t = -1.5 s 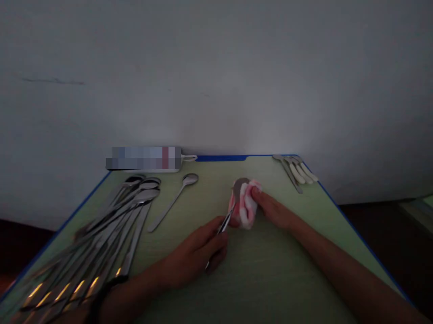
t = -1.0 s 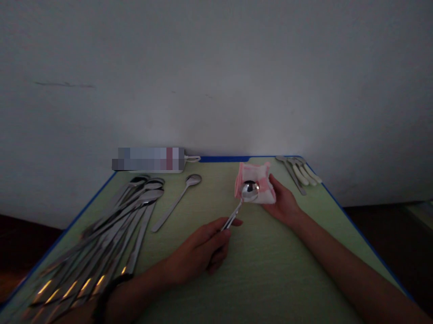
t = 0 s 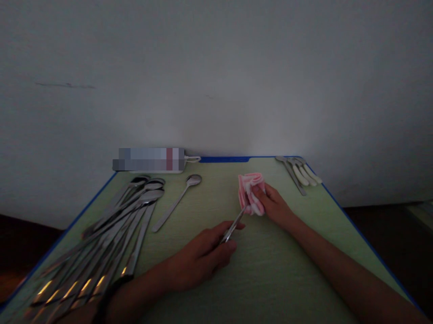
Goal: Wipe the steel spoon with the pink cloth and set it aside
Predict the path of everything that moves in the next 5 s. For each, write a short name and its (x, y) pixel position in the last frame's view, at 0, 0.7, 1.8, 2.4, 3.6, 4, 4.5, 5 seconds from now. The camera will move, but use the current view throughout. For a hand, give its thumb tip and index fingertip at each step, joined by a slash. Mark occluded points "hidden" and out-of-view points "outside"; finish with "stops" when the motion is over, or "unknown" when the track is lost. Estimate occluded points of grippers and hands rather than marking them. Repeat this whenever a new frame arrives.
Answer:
long steel spoon: (236, 223) (222, 211) (223, 205) (228, 209) (235, 198) (238, 202) (240, 206) (237, 207)
pink and white cloth: (252, 193) (247, 192) (235, 184) hidden (241, 182) (244, 183) (247, 182) (248, 181)
left hand: (235, 244)/(243, 231) (209, 213)/(221, 233) (223, 222)/(229, 230) (226, 229)/(231, 235) (227, 228)/(232, 210) (230, 233)/(239, 216) (233, 247)/(239, 223) (229, 232)/(227, 250)
right hand: (255, 188)/(250, 193) (250, 187)/(242, 189) (239, 184)/(234, 185) unknown

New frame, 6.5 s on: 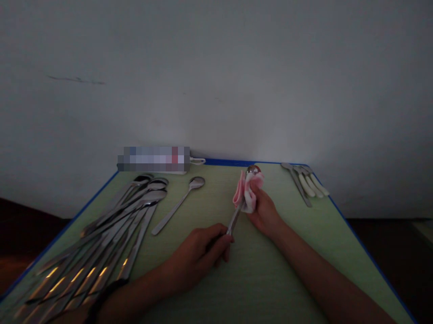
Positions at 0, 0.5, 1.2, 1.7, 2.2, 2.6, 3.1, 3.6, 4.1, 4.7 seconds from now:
long steel spoon: (239, 208) (240, 206) (242, 214) (241, 212) (241, 212) (242, 217) (240, 215) (235, 203) (239, 198) (238, 213)
pink and white cloth: (248, 190) (244, 191) (249, 191) (248, 192) (248, 192) (253, 188) (250, 189) (243, 195) (237, 206) (247, 198)
left hand: (230, 237)/(227, 257) (230, 237)/(227, 257) (232, 258)/(223, 272) (233, 255)/(224, 272) (232, 254)/(221, 270) (230, 258)/(221, 272) (231, 256)/(220, 273) (228, 234)/(225, 254) (225, 227)/(223, 244) (230, 245)/(218, 263)
right hand: (252, 183)/(246, 188) (250, 185)/(247, 187) (250, 185)/(246, 189) (247, 192)/(244, 194) (253, 182)/(246, 187) (259, 179)/(252, 180) (248, 186)/(244, 189) (243, 192)/(234, 208) (230, 208)/(228, 213) (249, 191)/(241, 194)

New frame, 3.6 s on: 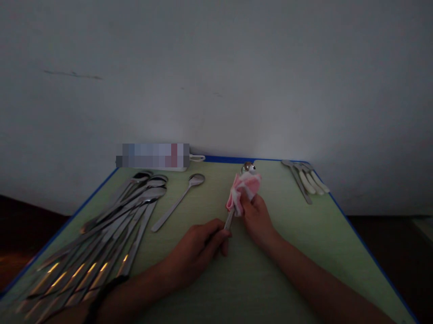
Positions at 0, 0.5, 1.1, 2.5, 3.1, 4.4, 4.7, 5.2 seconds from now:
long steel spoon: (235, 200) (238, 196) (237, 211) (236, 211) (229, 214) (227, 208) (219, 203) (227, 203)
pink and white cloth: (242, 192) (236, 204) (246, 195) (249, 190) (246, 192) (249, 194) (260, 187) (243, 207)
left hand: (228, 231)/(224, 250) (224, 224)/(222, 240) (229, 242)/(218, 260) (229, 242)/(232, 241) (225, 231)/(233, 218) (214, 224)/(222, 211) (212, 217)/(218, 205) (219, 220)/(224, 213)
right hand: (242, 190)/(233, 205) (229, 205)/(228, 210) (249, 188)/(241, 191) (245, 185)/(240, 184) (242, 190)/(235, 187) (248, 186)/(239, 189) (262, 184)/(253, 185) (252, 194)/(237, 186)

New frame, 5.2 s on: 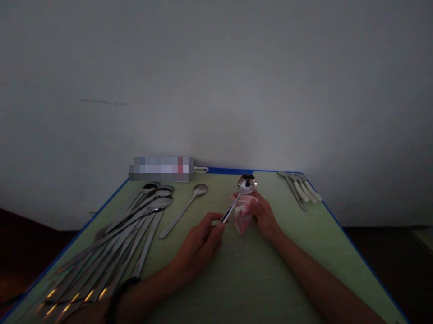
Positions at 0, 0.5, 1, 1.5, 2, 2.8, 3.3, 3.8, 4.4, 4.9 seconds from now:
long steel spoon: (230, 210) (236, 211) (254, 197) (280, 180) (298, 183) (295, 185) stops
pink and white cloth: (244, 213) (243, 226) (249, 233) (244, 224) (246, 221) stops
left hand: (224, 225)/(227, 220) (230, 228)/(233, 230) (224, 248)/(242, 231) (225, 250)/(238, 220) (227, 249)/(242, 221) stops
right hand: (252, 200)/(239, 194) (242, 202)/(237, 205) (256, 189)/(252, 192) (277, 174)/(275, 179) (299, 180)/(298, 182) (293, 184)/(293, 183) stops

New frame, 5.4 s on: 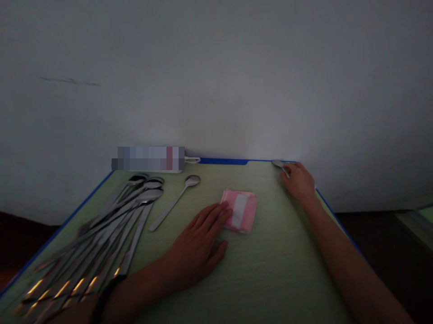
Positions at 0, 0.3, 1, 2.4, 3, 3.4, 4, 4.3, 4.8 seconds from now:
pink and white cloth: (238, 211) (238, 211) (236, 214) (233, 209) (234, 209) (233, 206) (235, 200) (233, 202) (231, 196)
long steel spoon: (176, 202) (176, 202) (176, 202) (193, 215) (192, 213) (191, 211) (192, 210) (191, 210) (195, 213)
left hand: (222, 242)/(233, 214) (222, 242)/(233, 214) (222, 244)/(231, 214) (194, 233)/(205, 216) (194, 226)/(205, 212) (195, 224)/(207, 214) (191, 224)/(207, 213) (188, 219)/(207, 202) (188, 226)/(195, 224)
right hand: (282, 171)/(282, 168) (243, 190)/(239, 187) (233, 201)/(231, 196) (235, 196)/(234, 192) (236, 195)/(234, 192) (237, 193)/(236, 190) (241, 188)/(236, 186) (239, 190)/(234, 187) (238, 192)/(234, 183)

